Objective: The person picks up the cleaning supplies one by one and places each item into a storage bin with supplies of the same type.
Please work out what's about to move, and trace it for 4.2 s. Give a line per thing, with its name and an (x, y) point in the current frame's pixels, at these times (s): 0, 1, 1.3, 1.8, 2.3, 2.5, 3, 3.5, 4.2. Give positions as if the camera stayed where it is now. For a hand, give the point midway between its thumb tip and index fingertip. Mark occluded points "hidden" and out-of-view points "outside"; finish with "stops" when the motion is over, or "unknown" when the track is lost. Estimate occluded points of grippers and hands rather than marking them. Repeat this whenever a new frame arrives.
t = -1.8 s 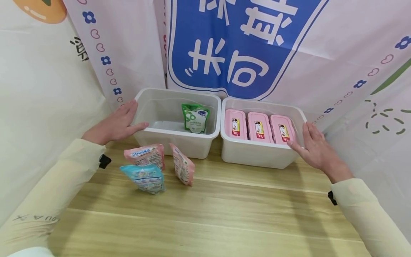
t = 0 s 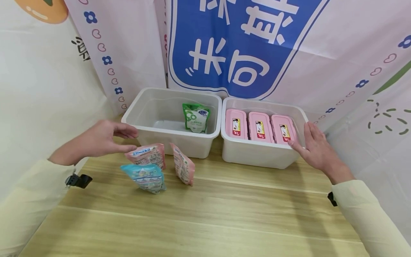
pink refill pouch: (148, 156) (149, 155) (149, 155) (149, 156) (149, 156) (148, 153) (144, 144) (141, 127) (147, 98)
left hand: (132, 142) (137, 153) (137, 154) (137, 153) (136, 149) (135, 145) (129, 132) (123, 110) (130, 79)

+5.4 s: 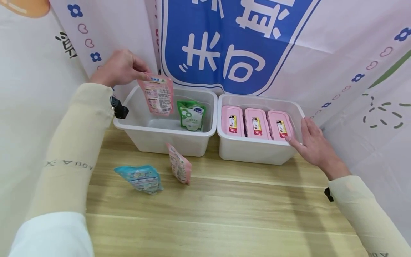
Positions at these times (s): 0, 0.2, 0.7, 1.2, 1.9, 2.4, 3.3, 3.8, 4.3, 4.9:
pink refill pouch: (157, 94) (159, 96) (162, 99) (162, 104) (161, 109) stops
left hand: (146, 78) (148, 80) (151, 84) (150, 89) (152, 95) (154, 97) (152, 98) (144, 92) (134, 98) (132, 121)

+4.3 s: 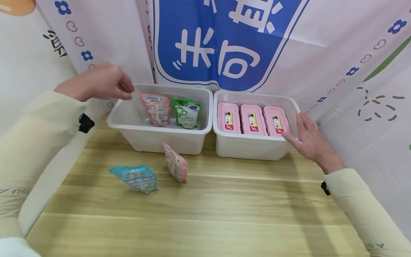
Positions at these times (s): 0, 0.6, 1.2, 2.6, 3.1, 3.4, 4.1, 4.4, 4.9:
blue refill pouch: (137, 178) (137, 178) (137, 178) (140, 178) (140, 177) (141, 177) (142, 176) (141, 176) (138, 170)
left hand: (126, 96) (125, 120) (128, 149) (128, 175) (128, 174) (129, 173) (129, 172) (129, 171) (126, 165)

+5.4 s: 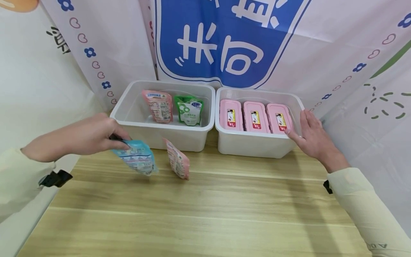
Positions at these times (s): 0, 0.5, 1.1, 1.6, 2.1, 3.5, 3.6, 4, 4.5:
blue refill pouch: (137, 156) (131, 144) (127, 129) (130, 115) (136, 102) (144, 100) (144, 101) (145, 104) (147, 107)
left hand: (125, 151) (117, 137) (116, 120) (117, 104) (121, 88) (132, 89) (133, 90) (136, 94) (139, 99)

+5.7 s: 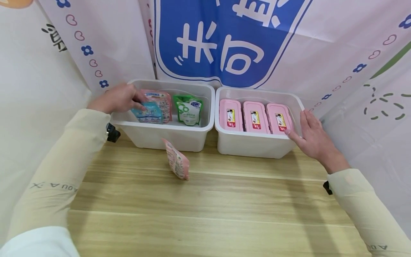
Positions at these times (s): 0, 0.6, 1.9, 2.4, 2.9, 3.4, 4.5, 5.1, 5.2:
left hand: (141, 109) (142, 111) (134, 108) (128, 104) (131, 105) (142, 113) (167, 144) (171, 153) (171, 154)

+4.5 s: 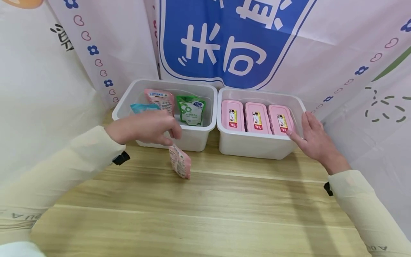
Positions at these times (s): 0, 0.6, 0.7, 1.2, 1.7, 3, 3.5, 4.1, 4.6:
pink refill pouch: (180, 161) (180, 161) (180, 161) (180, 161) (180, 161) (177, 141) (174, 124) (176, 103) (179, 98)
left hand: (170, 143) (174, 152) (174, 153) (174, 153) (173, 154) (167, 131) (166, 110) (169, 87) (173, 80)

